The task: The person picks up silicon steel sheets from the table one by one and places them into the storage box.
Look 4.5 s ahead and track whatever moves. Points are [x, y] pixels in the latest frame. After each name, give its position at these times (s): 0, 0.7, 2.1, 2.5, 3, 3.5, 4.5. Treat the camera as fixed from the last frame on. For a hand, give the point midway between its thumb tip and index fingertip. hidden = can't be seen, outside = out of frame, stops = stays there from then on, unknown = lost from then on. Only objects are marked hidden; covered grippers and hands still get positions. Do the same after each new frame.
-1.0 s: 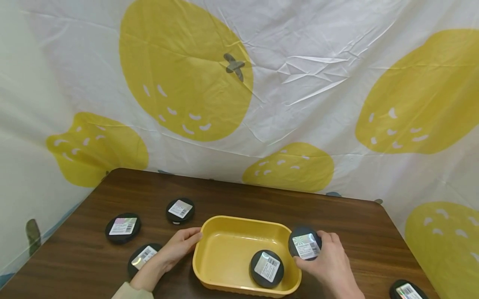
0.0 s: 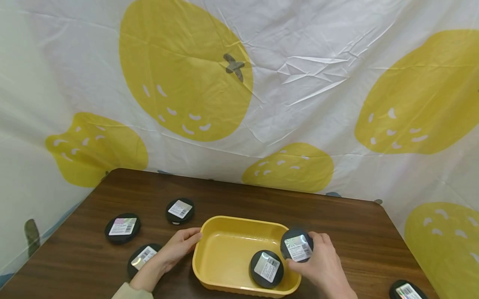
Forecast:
black round steel sheet with label: [296, 246] [286, 249] [270, 257] [267, 259] [267, 261] stops
right hand: [290, 241] [280, 243] [266, 250] [264, 252] [262, 255] [263, 257] [270, 243]

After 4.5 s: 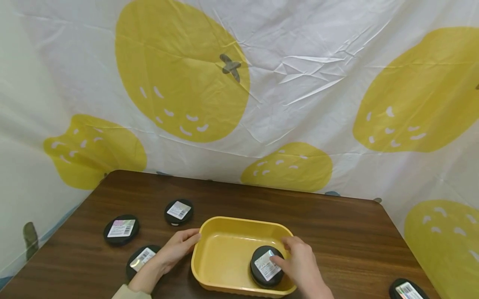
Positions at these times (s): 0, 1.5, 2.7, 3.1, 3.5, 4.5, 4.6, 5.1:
right hand: [269, 243] [294, 236] [309, 240] [314, 241] [319, 242] [334, 248] [335, 248] [341, 250]

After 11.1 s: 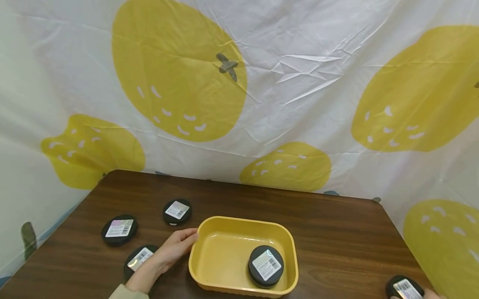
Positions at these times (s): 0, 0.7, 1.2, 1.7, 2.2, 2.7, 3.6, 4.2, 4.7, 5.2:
black round steel sheet with holographic label: hidden hidden hidden [384, 273] [378, 272] [371, 270] [360, 265] [352, 261] [352, 262] [348, 261]

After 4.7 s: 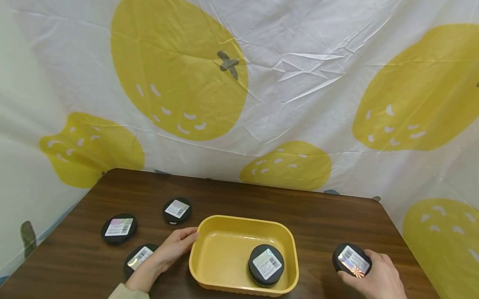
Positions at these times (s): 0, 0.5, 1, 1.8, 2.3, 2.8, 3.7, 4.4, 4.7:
black round steel sheet with holographic label: [352, 261] [348, 260] [343, 258] [327, 251] [320, 250] [308, 249] [292, 248] [278, 252] [275, 253]
right hand: [341, 254] [337, 253] [332, 252] [317, 245] [310, 244] [299, 243] [284, 242] [270, 246] [267, 248]

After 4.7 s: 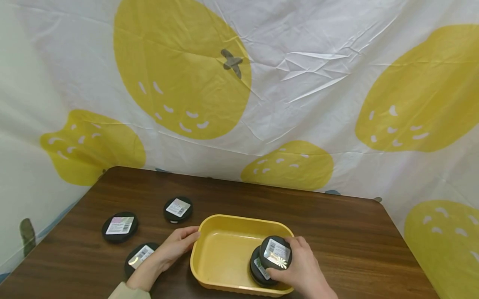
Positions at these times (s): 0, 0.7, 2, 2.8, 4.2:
left hand: [203, 224] [202, 225] [203, 224] [202, 224] [180, 215]
right hand: [268, 248] [265, 250] [269, 239] [286, 230] [286, 228]

